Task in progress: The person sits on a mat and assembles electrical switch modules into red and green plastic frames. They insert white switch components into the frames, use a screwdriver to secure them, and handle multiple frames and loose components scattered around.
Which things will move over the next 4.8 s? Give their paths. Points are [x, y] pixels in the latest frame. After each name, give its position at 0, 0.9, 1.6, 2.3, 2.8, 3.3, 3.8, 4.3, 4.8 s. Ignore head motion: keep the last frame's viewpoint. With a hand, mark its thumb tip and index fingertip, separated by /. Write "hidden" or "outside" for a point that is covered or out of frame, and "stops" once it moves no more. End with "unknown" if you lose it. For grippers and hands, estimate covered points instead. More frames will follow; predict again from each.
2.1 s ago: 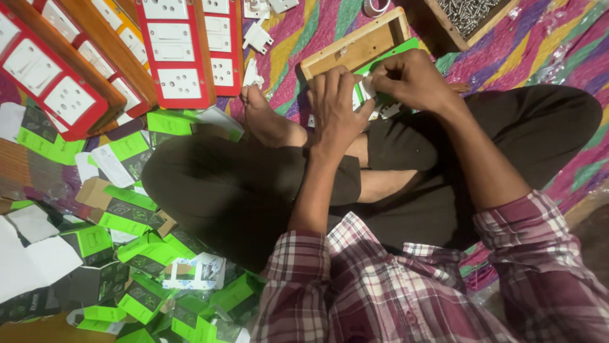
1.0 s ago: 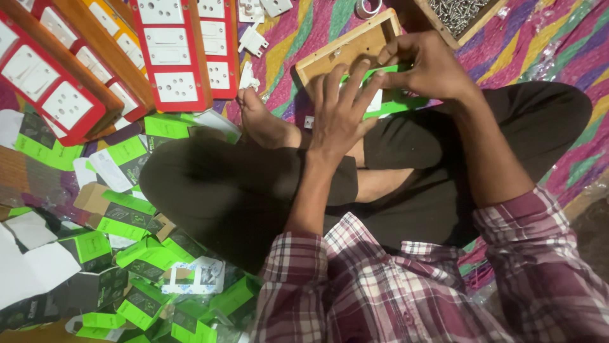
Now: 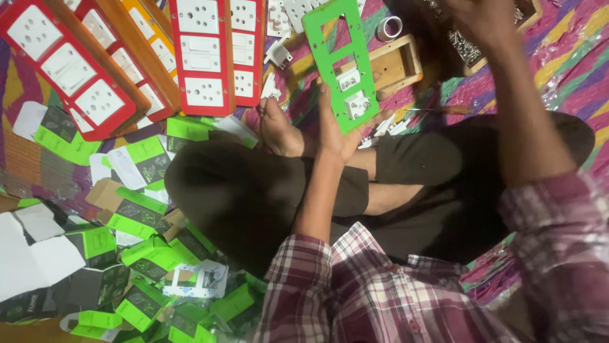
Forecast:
green faceplate with white switch modules: [341, 65] [351, 68] [350, 69] [338, 69] [347, 67] [353, 69] [358, 72] [356, 71] [351, 71]
left hand: [322, 85]/[364, 71] [332, 88]/[359, 79] [328, 87]/[356, 77] [316, 83]/[365, 77] [320, 84]/[365, 78] [330, 82]/[375, 78] [334, 84]/[370, 80] stops
right hand: [433, 5]/[437, 11] [378, 79]/[375, 83] [371, 87]/[377, 81] [402, 72]/[382, 71] unknown

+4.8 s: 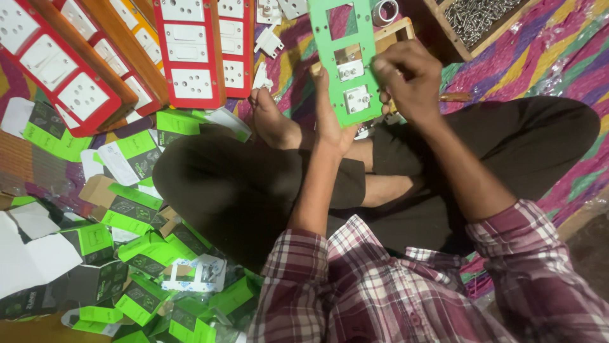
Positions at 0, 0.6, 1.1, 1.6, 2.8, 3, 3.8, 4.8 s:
green faceplate with white switch modules: [345, 57] [325, 52] [332, 53] [348, 56] [350, 57] [349, 56] [345, 54] [350, 44]
left hand: [322, 71]/[365, 66] [311, 73]/[334, 64] [313, 74]/[340, 61] [327, 72]/[364, 70] [325, 69]/[368, 71] [322, 69]/[364, 65] [317, 71]/[348, 54] [355, 80]/[338, 59]
right hand: [383, 59]/[380, 59] [438, 4]/outside unknown

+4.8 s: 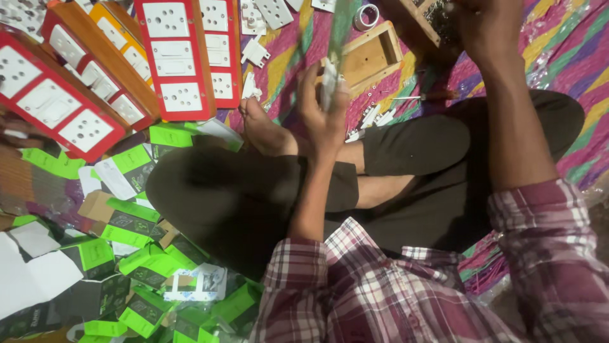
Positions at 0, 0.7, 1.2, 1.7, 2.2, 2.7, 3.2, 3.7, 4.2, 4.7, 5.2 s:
green faceplate with white switch modules: [335, 50] [363, 57] [363, 61] [367, 59] [383, 54] [354, 58] [356, 51] [399, 67] [393, 77] [394, 77] [388, 81]
left hand: [342, 85]/[325, 65] [365, 92]/[354, 67] [366, 100]/[362, 74] [367, 101]/[363, 81] [362, 99]/[380, 76] [353, 85]/[342, 58] [342, 84]/[333, 59] [373, 99]/[375, 77] [373, 106]/[366, 84] [374, 107]/[367, 81] [374, 102]/[370, 87]
right hand: [460, 10]/[463, 6] [390, 78]/[388, 70] [369, 94]/[367, 91] [375, 85]/[399, 56] [382, 77]/[381, 60] [370, 96]/[376, 94] [373, 101]/[379, 97] [434, 35]/[423, 33] [427, 42]/[413, 51] [430, 40]/[417, 50] [426, 46]/[414, 55]

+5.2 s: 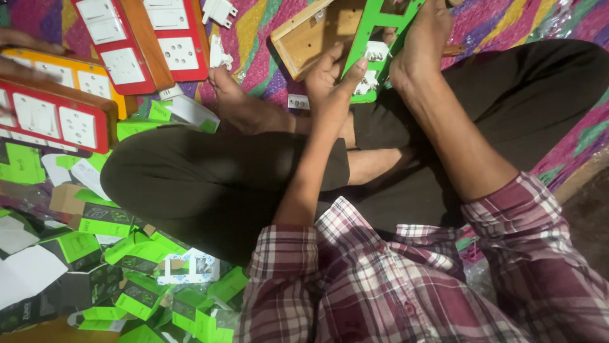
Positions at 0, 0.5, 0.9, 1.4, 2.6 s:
green faceplate with white switch modules: [381, 34] [382, 37] [380, 38] [307, 18] [333, 22]
left hand: [365, 62]/[360, 43] [364, 66]/[353, 42] [361, 64]/[354, 43] [315, 55]/[314, 28] [330, 63]/[323, 18]
right hand: outside outside/[413, 7] outside/[410, 10] outside [343, 57]/[352, 51]

